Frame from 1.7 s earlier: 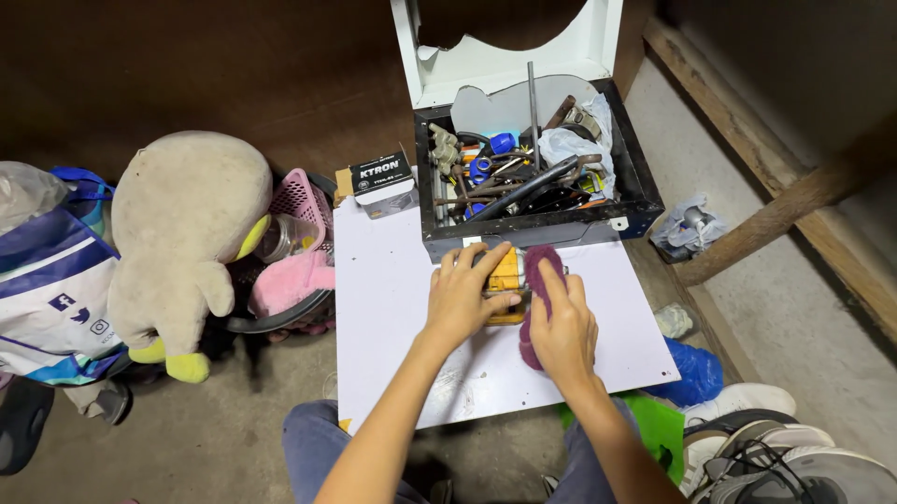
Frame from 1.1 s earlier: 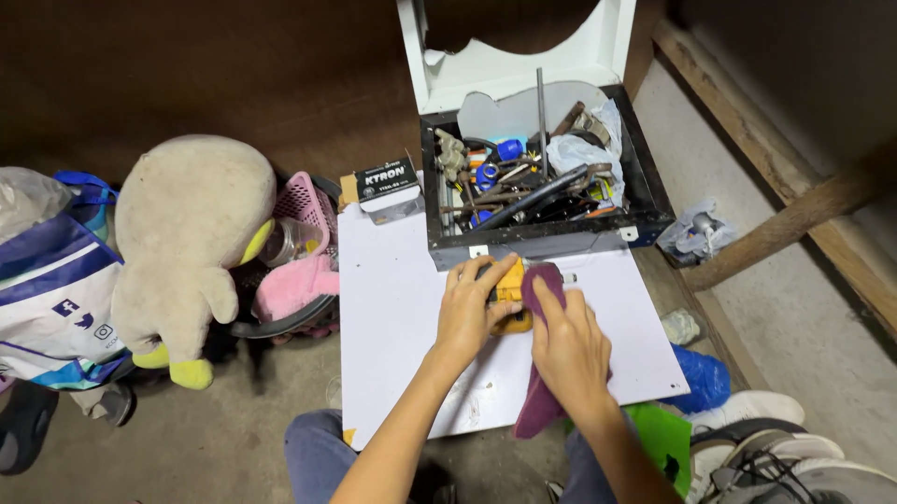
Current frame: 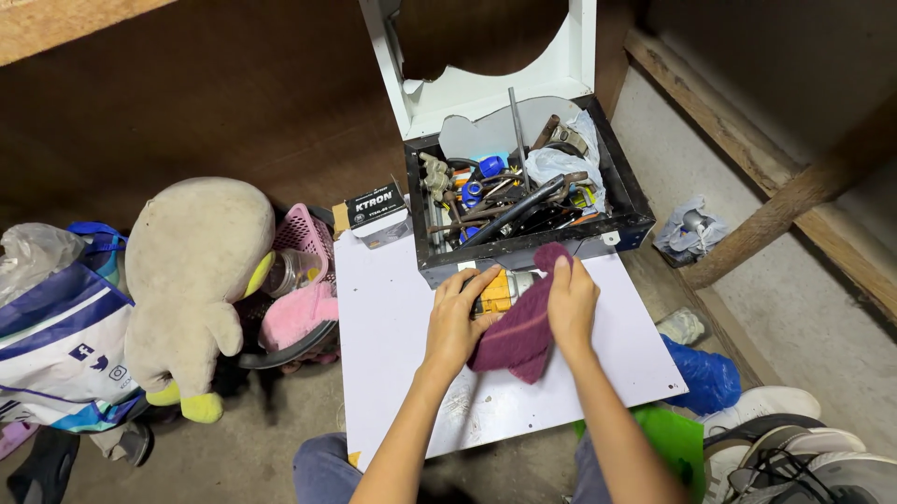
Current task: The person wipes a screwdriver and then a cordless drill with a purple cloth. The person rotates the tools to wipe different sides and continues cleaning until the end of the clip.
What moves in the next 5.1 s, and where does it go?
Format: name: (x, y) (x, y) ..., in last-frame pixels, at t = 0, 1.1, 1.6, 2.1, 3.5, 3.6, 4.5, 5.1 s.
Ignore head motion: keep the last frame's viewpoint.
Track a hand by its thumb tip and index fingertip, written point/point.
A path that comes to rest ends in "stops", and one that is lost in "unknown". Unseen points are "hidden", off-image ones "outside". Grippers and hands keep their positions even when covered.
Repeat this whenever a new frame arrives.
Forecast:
purple cloth: (521, 330) (521, 342) (516, 343) (511, 354) (529, 339) (523, 332) (518, 346) (517, 346)
right hand: (558, 260)/(557, 263) (570, 293)/(547, 288) (560, 291)/(531, 284) (554, 310)/(533, 300) (527, 294)/(539, 279) (514, 301)/(525, 287) (520, 303)/(520, 291) (518, 305)/(520, 294)

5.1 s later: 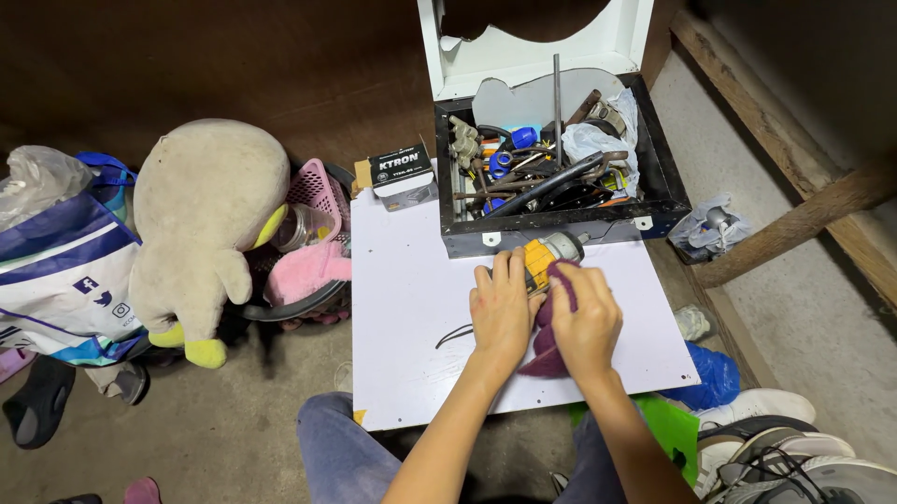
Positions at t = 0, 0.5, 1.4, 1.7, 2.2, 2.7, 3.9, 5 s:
yellow and black cordless drill: (540, 260) (542, 262) (538, 263) (537, 258) (555, 267) (536, 313) (593, 293) (615, 297)
purple cloth: (548, 322) (532, 329) (527, 342) (527, 341) (556, 364) (522, 372) (606, 349) (593, 397)
left hand: (541, 302)/(518, 248) (531, 306)/(522, 245) (528, 312)/(503, 255) (524, 314)/(499, 259) (584, 278)/(540, 232) (487, 277)/(490, 283) (538, 277)/(551, 273) (541, 285)/(564, 284)
right hand: (553, 281)/(557, 269) (543, 292)/(546, 277) (533, 305)/(537, 291) (543, 292)/(547, 279) (582, 312)/(588, 297) (502, 337)/(505, 323) (623, 295)/(630, 278) (607, 353)/(604, 335)

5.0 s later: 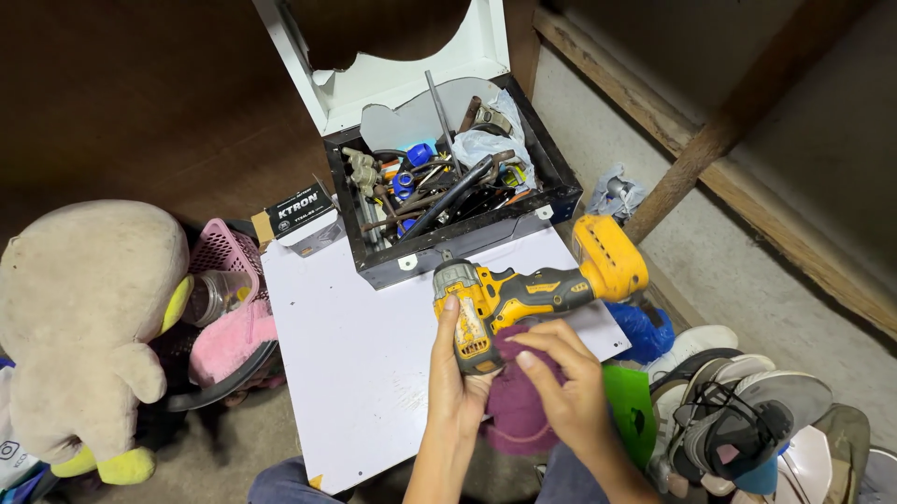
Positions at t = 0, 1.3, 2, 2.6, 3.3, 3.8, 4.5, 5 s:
yellow and black cordless drill: (521, 294) (542, 265) (529, 289) (462, 303) (468, 300) stops
purple cloth: (519, 399) (548, 375) (535, 400) (540, 354) (551, 340) (543, 335) (536, 332) (530, 330)
left hand: (450, 301)/(475, 293) (462, 287)/(504, 289) (486, 290)/(510, 290) (478, 313)/(518, 320) (470, 322)/(522, 330) (469, 323)/(519, 333) (469, 322)/(516, 335) (461, 319)/(509, 334)
right hand: (523, 352)/(516, 335) (601, 291)/(579, 280) (554, 319)/(555, 303) (525, 323)/(525, 304) (546, 334)/(526, 310) (536, 330)/(524, 314) (531, 340)/(521, 320) (531, 345)/(517, 323)

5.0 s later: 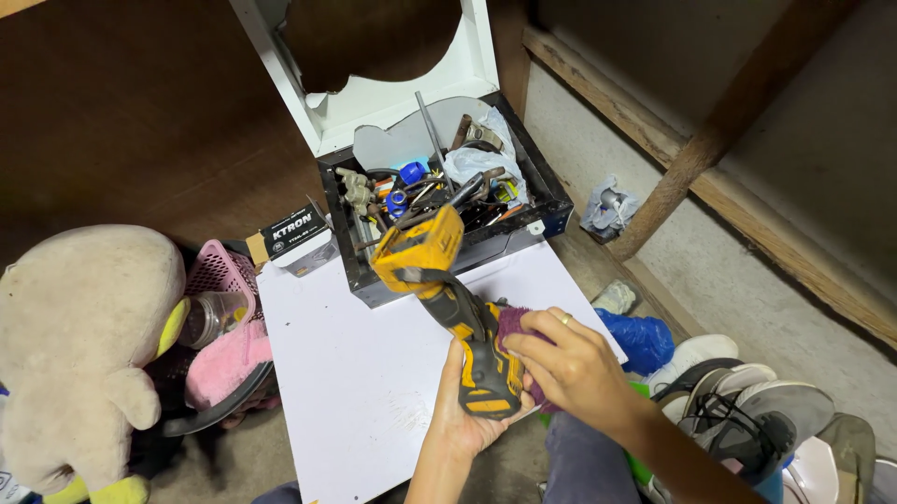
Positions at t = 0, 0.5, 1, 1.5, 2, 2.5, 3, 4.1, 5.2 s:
yellow and black cordless drill: (460, 311) (453, 318) (445, 316) (424, 324) (418, 327) (434, 329) (429, 334) (421, 325) (378, 362)
purple cloth: (521, 342) (542, 411) (535, 398) (523, 400) (523, 413) (506, 373) (521, 389) (497, 382) (489, 392)
left hand: (454, 333)/(502, 346) (450, 333)/(496, 353) (443, 340)/(493, 351) (429, 346)/(477, 357) (425, 355)/(479, 363) (426, 349)/(469, 351) (398, 354)/(437, 356) (341, 363)/(311, 322) (393, 364)/(388, 337)
right hand: (523, 357)/(508, 335) (505, 347)/(514, 339) (505, 358)/(511, 345) (505, 370)/(507, 360) (489, 363)/(493, 352) (491, 303)/(497, 285) (524, 315)/(523, 309) (517, 311)/(495, 290) (444, 341)/(435, 326)

